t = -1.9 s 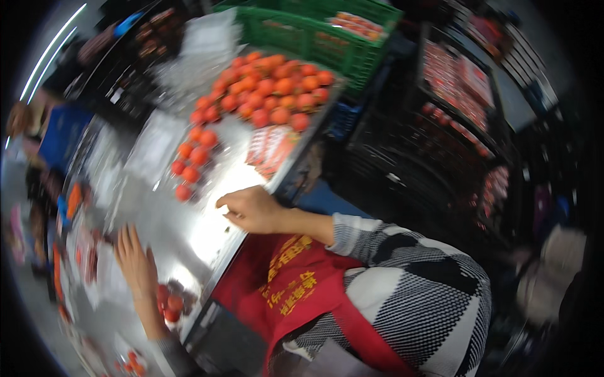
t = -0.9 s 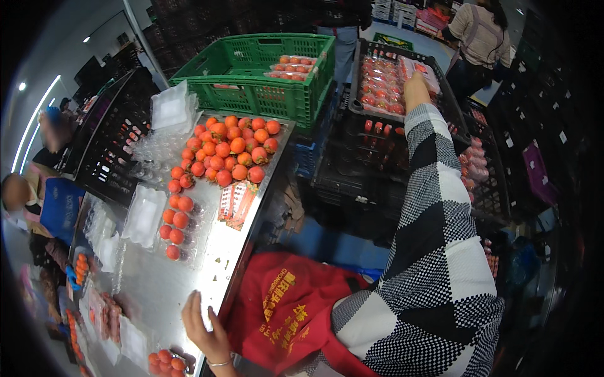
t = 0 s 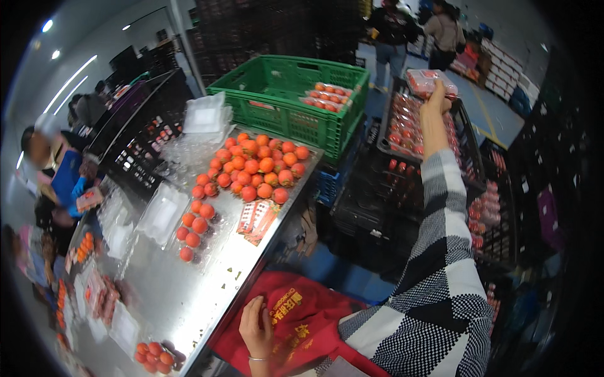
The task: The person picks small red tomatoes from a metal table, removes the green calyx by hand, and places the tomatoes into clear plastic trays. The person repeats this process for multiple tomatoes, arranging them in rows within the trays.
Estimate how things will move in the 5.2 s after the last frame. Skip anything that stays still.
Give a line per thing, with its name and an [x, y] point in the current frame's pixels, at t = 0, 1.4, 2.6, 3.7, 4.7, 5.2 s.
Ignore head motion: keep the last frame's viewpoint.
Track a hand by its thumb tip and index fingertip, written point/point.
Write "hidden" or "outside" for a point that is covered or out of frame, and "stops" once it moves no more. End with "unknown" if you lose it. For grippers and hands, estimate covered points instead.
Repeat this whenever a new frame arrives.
clear lidded box of tomatoes with label: [431, 83] [183, 314] [172, 301] [162, 310] [166, 315] [179, 301]
left hand: [264, 310]/[261, 298] [206, 338]/[207, 330] [194, 316]/[191, 318] [180, 313]/[185, 316] [202, 326]/[205, 322] [205, 351]/[211, 347]
right hand: [436, 78]/[438, 84] [183, 288]/[175, 279] [198, 313]/[183, 305] [157, 287]/[143, 283] [125, 235]/[114, 229] [167, 266]/[166, 260]

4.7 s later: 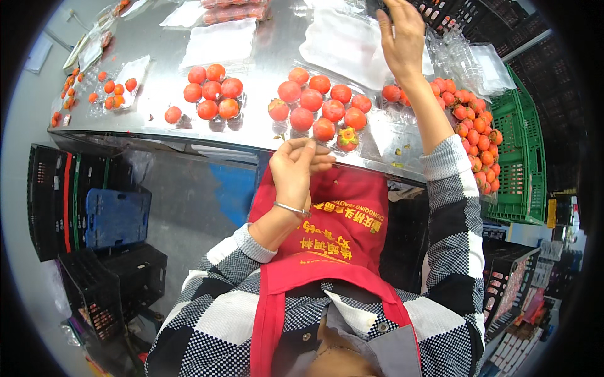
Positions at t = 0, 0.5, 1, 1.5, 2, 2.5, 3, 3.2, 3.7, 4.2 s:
partly filled clear plastic tomato tray: [209, 85] [209, 85] [210, 86] [224, 90] [240, 89] stops
small red tomato with green calyx: [347, 139] [347, 139] [347, 139] [347, 139] [347, 139] [347, 139] [374, 132] [375, 134] [325, 175] [312, 182]
left hand: [311, 139]/[313, 139] [276, 155]/[283, 158] [237, 131]/[234, 116] [255, 139]/[249, 125] [271, 152]/[259, 127] [353, 310]/outside [371, 305]/outside [351, 296]/[360, 290] [322, 193]/[318, 162] [315, 198]/[310, 170]
right hand: [383, 13]/outside [354, 69]/[352, 64] [375, 58]/[366, 52] [365, 70]/[362, 54] [348, 61]/[342, 51] [388, 81]/[384, 72] [365, 145]/[371, 125] [365, 146]/[373, 129] [331, 180]/[327, 171] [320, 180]/[310, 177]

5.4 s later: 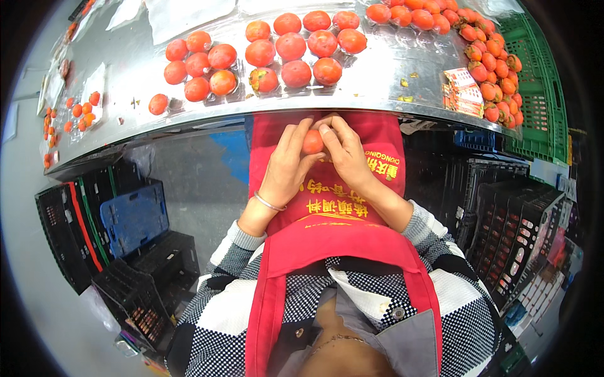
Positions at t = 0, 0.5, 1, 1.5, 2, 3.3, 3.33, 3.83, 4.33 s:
small red tomato with green calyx: [312, 142] [503, 71] [486, 20] hidden hidden hidden hidden hidden hidden
small red tomato: [352, 41] [352, 41] [352, 41] [351, 42] [365, 42] [317, 142] stops
left hand: [314, 155]/[310, 119] [303, 145]/[299, 115] [312, 146]/[312, 123] [316, 145]/[315, 124] [311, 144]/[311, 123] [309, 142]/[309, 127] [308, 141]/[309, 127] [309, 141]/[312, 129] [302, 140]/[306, 133]
right hand: [317, 128]/[315, 129] [471, 66]/[493, 59] [463, 3]/outside [358, 54]/[340, 27] [365, 54]/[363, 25] [314, 156]/[318, 132] [314, 155]/[318, 132] [315, 157]/[320, 133] [310, 158]/[315, 135]

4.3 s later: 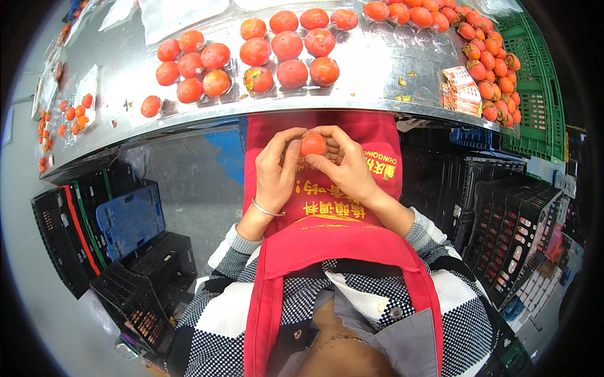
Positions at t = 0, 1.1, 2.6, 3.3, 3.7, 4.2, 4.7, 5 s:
left hand: [298, 141]/[302, 133] [298, 139]/[295, 138] [309, 152]/[310, 142] [309, 153]/[311, 142] [305, 152]/[306, 143] [283, 137]/[290, 130] [296, 143]/[299, 132] [292, 141]/[289, 130]
right hand: [307, 159]/[311, 135] [306, 163]/[307, 134] [318, 146]/[312, 134] [318, 141]/[309, 133] [323, 127]/[311, 136] [313, 152]/[311, 128] [308, 162]/[312, 130] [309, 158]/[317, 130]

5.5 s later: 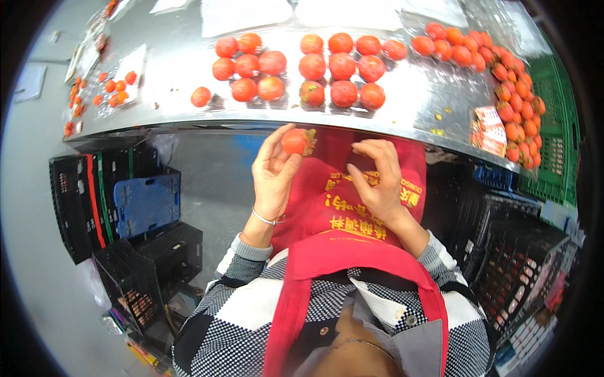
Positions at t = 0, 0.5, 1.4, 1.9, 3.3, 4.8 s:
small red tomato: [296, 142] [206, 100] [288, 122] [467, 83] [465, 76] [465, 76]
small red tomato: [372, 96] [372, 96] [372, 96] [372, 96] [373, 98] [343, 165]
left hand: [298, 152]/[288, 123] [197, 105]/[203, 87] [282, 132]/[266, 89] [368, 166]/[370, 129] [357, 122]/[347, 89] [331, 145]/[330, 155]
right hand: [352, 166]/[356, 147] [350, 171]/[351, 156] [334, 174]/[339, 136] [457, 91]/[472, 74] [375, 111]/[372, 95] [340, 178]/[349, 153]

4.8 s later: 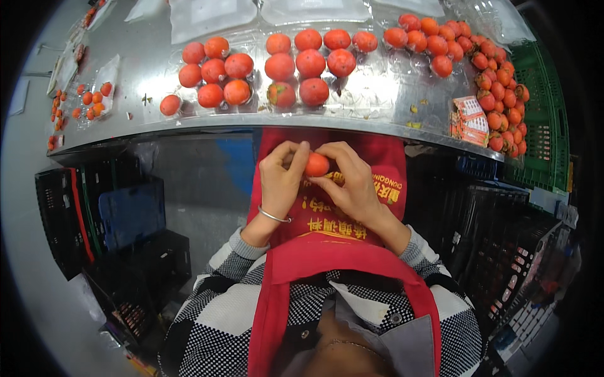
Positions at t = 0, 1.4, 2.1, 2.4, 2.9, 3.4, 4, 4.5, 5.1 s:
small red tomato: [316, 165] [317, 158] [323, 164] [316, 165] [176, 107] [189, 98] stops
small red tomato: [313, 91] [313, 91] [313, 91] [313, 91] [313, 91] [313, 91] [318, 110] [311, 156] [311, 161]
left hand: [303, 146]/[304, 155] [306, 164]/[300, 159] [308, 171]/[304, 163] [316, 179]/[307, 157] [185, 116]/[165, 99] [189, 111]/[185, 87] [267, 140]/[273, 133] [304, 157]/[306, 144] [300, 156]/[305, 144]
right hand: [315, 179]/[321, 153] [315, 166]/[312, 150] [313, 176]/[321, 150] [316, 172]/[323, 151] [325, 169]/[325, 149] [330, 131]/[329, 110] [323, 129]/[324, 94] [315, 167]/[318, 147] [318, 162]/[314, 153]

